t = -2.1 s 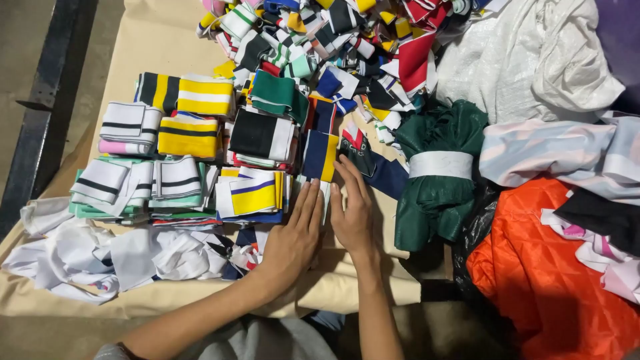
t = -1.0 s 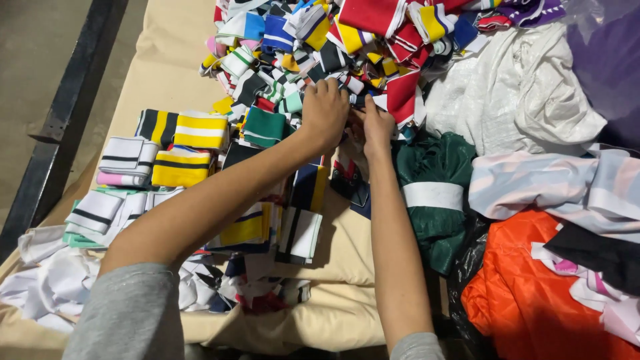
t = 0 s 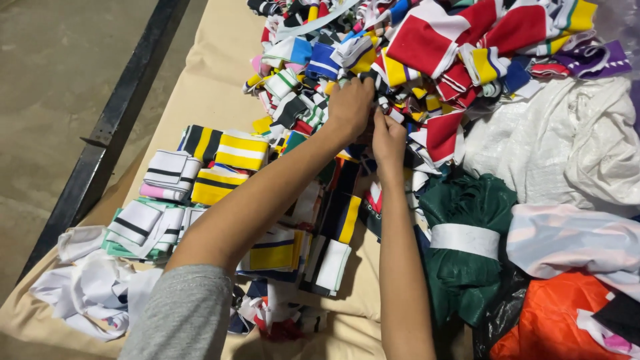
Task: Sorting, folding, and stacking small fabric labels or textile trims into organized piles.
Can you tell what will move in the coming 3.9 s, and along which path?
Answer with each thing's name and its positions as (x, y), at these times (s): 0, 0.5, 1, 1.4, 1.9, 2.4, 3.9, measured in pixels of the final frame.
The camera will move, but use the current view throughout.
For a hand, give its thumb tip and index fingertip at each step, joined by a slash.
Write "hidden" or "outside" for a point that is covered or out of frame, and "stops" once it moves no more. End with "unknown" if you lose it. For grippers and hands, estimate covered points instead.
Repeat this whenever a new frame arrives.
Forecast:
dark green and white folded trim: (372, 88) (382, 112) (363, 265) (351, 304) (323, 321) (308, 313) (317, 260)
left hand: (364, 104)/(366, 90) (380, 119)/(381, 128) (360, 271)/(361, 289) (358, 312)/(366, 303) (326, 316)/(345, 296) (311, 314)/(312, 314) (329, 319)/(332, 291)
right hand: (380, 113)/(371, 121) (389, 141)/(379, 140) (366, 280)/(370, 254) (358, 318)/(353, 302) (352, 315)/(350, 288) (329, 292)/(331, 287) (331, 251)/(333, 243)

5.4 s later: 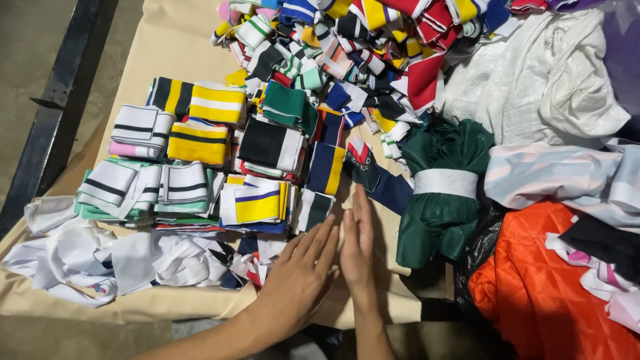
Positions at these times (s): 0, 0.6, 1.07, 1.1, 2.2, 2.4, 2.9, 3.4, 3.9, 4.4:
navy blue folded trim: hidden hidden hidden hidden (395, 162) (403, 196) (362, 225) (379, 213) (367, 237) (362, 229)
white folded trim: hidden hidden hidden hidden (406, 172) (421, 208) (375, 234) (391, 226) (377, 204) (377, 204)
left hand: (334, 272)/(339, 228) (385, 93)/(391, 86) (384, 88)/(380, 91) (385, 87)/(380, 91) (403, 170)/(386, 166) (409, 204)/(392, 206) (357, 230)/(361, 232) (366, 223)/(372, 224) (355, 241)/(367, 234) (350, 245)/(354, 247)
right hand: (349, 213)/(361, 185) (400, 92)/(398, 93) (395, 86)/(394, 92) (394, 87)/(395, 94) (424, 168)/(408, 163) (418, 202)/(416, 196) (402, 220)/(419, 205) (393, 227)/(396, 216) (391, 229)/(373, 216) (364, 228)/(371, 222)

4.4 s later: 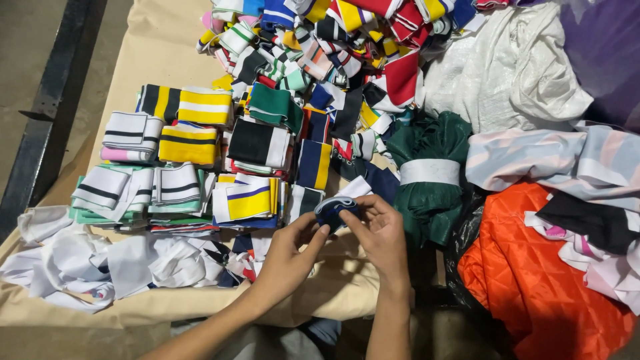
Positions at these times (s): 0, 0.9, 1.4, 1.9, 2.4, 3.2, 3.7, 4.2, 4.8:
navy blue folded trim: (337, 211) (315, 157) (336, 122) (324, 99) (318, 118) (314, 126) stops
white folded trim: (356, 189) (356, 189) (356, 189) (356, 189) (356, 189) (356, 189) (371, 206) (377, 189) (365, 205)
left hand: (328, 228)/(332, 231) (339, 229)/(325, 195) (350, 209)/(342, 179) (323, 101)/(316, 99) (317, 116)/(317, 112) (325, 115)/(332, 111) (365, 203)/(363, 192) (362, 191)/(370, 178) (352, 216)/(370, 171)
right hand: (342, 213)/(349, 207) (318, 167)/(314, 162) (336, 123)/(338, 114) (333, 126)/(329, 124) (321, 134)/(325, 129) (354, 150)/(354, 147) (364, 206)/(372, 192) (374, 203)/(390, 186) (362, 211)/(366, 213)

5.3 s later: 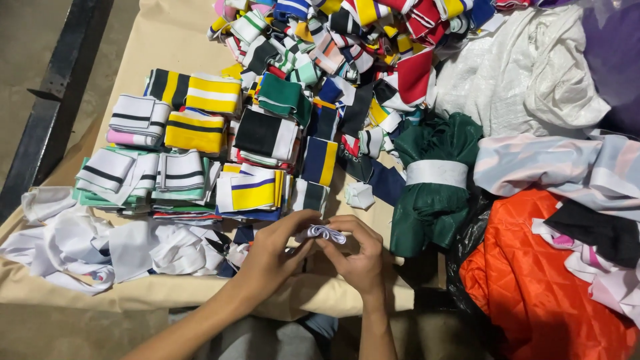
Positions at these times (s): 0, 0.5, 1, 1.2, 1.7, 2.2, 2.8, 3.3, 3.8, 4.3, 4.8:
white folded trim: (323, 234) (332, 161) (314, 163) (313, 160) (315, 154) (319, 154) (320, 155) (318, 161) stops
small pale mint fabric scrap: (359, 195) (359, 195) (359, 195) (359, 195) (359, 195) hidden hidden (357, 194) (362, 213) (292, 260) hidden
dark green and red patterned strip: (354, 157) (354, 157) (354, 157) (354, 157) (354, 157) (354, 157) (354, 157) (354, 157) (354, 157) (354, 157) (374, 148)
left hand: (314, 242)/(318, 215) (330, 224)/(328, 201) (332, 226)/(324, 200) (342, 218)/(330, 191) (346, 216)/(334, 187) (348, 210)/(332, 183) (344, 206)/(332, 183) (357, 254)/(356, 250) (362, 223)/(365, 209) (296, 277)/(297, 247) (381, 168)/(389, 149)
right hand: (320, 238)/(327, 230) (330, 161)/(330, 149) (308, 160)/(303, 151) (314, 148)/(303, 138) (317, 141)/(312, 131) (326, 155)/(325, 145) (340, 163)/(331, 168) (355, 202)/(357, 191) (368, 217)/(363, 215) (374, 209)/(366, 211) (372, 140)/(374, 143)

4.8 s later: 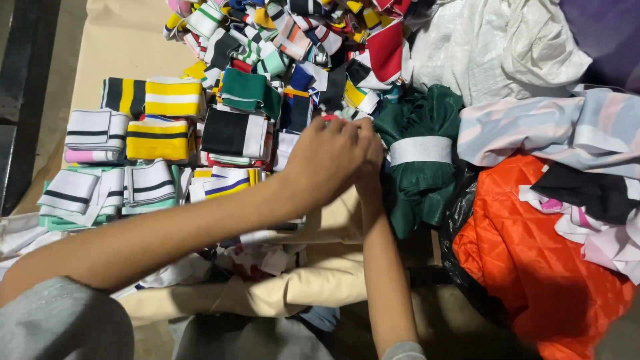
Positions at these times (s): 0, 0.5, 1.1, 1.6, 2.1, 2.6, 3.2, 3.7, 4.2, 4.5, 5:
dark green and red patterned strip: (347, 132) (364, 123) (374, 168) (358, 187) (324, 217) (318, 240) (316, 243) (327, 238) (317, 248) (320, 251) (333, 234)
left hand: (354, 154)/(359, 134) (349, 130)/(348, 115) (353, 212)/(362, 201) (346, 232)/(342, 251) (317, 255)/(324, 240) (315, 258)/(319, 252) (313, 266)/(322, 253) (327, 276)/(332, 241) (311, 263)/(316, 274) (321, 268)/(310, 279) (333, 267)/(331, 255)
right hand: (346, 126)/(349, 128) (382, 119)/(367, 119) (398, 116)/(385, 139) (394, 116)/(390, 143) (334, 218)/(344, 207) (336, 260)/(315, 251) (322, 264)/(324, 258) (335, 238)/(336, 237) (340, 252)/(337, 258) (318, 253)/(320, 258) (346, 218)/(349, 222)

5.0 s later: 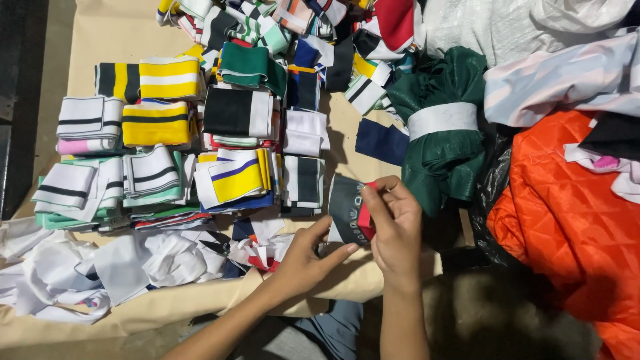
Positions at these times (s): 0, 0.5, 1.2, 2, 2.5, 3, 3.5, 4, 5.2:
dark green and red patterned strip: (352, 210) (373, 182) (376, 173) (379, 180) (378, 185) (352, 212) (315, 197) (338, 211) (331, 207)
left hand: (355, 246)/(352, 234) (381, 171)/(386, 174) (373, 199)/(373, 182) (381, 209)/(380, 219) (383, 225)/(376, 229) (311, 247)/(308, 257) (227, 204)/(229, 220) (324, 216)/(319, 198) (298, 212)/(305, 195)
right hand: (366, 189)/(370, 194) (390, 210)/(380, 204) (404, 177)/(388, 196) (391, 184)/(385, 200) (391, 182)/(391, 183) (395, 175)/(392, 161) (399, 162)/(388, 152) (356, 198)/(375, 180) (370, 189)/(348, 174)

